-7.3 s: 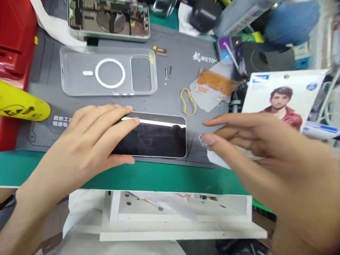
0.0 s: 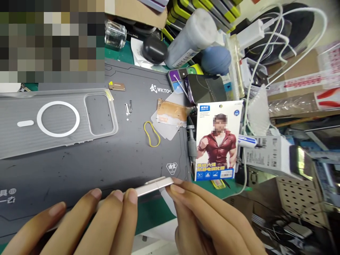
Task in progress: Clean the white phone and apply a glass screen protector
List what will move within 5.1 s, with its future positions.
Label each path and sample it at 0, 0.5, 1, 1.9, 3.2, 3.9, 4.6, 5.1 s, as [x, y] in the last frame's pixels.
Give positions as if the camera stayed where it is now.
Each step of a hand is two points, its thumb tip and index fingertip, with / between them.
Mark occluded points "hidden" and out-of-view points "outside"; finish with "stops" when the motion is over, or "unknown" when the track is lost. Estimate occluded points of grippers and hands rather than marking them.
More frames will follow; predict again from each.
white phone with black screen: hidden [115, 196] [124, 192] [108, 199] [89, 209] [92, 210] stops

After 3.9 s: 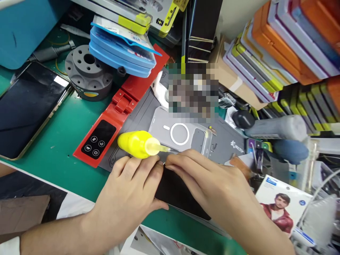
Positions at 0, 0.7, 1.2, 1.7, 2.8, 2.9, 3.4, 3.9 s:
left hand: [164, 202]/[158, 163] [164, 201]/[158, 161] [164, 200]/[157, 162] [165, 199]/[158, 163] [164, 199]/[159, 162] [163, 198]/[159, 162] [166, 197]/[160, 162] [165, 195]/[163, 160]
right hand: [174, 165]/[168, 164] [181, 171]/[166, 166] [179, 170]/[166, 168] [179, 164]/[161, 167] [185, 165]/[171, 167] [183, 165]/[170, 165] [180, 164]/[169, 166] [188, 165]/[185, 166]

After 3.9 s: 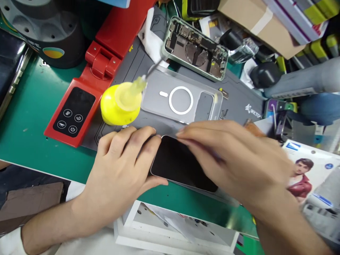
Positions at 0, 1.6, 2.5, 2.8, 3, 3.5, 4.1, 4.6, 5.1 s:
white phone with black screen: [186, 164] [242, 196] [242, 198] [244, 199] [242, 200] [246, 202] [235, 197] [233, 196] [235, 195]
left hand: [162, 171]/[157, 134] [202, 223]/[282, 177] [216, 232]/[277, 180] [222, 241]/[278, 184] [225, 243]/[274, 182] [233, 252]/[285, 188] [220, 231]/[247, 175] [222, 234]/[245, 172] [222, 235]/[246, 172]
right hand: [187, 135]/[182, 137] outside/[246, 245] outside/[253, 254] outside/[248, 251] outside/[246, 252] outside outside/[241, 250] [261, 254]/[243, 246] unknown

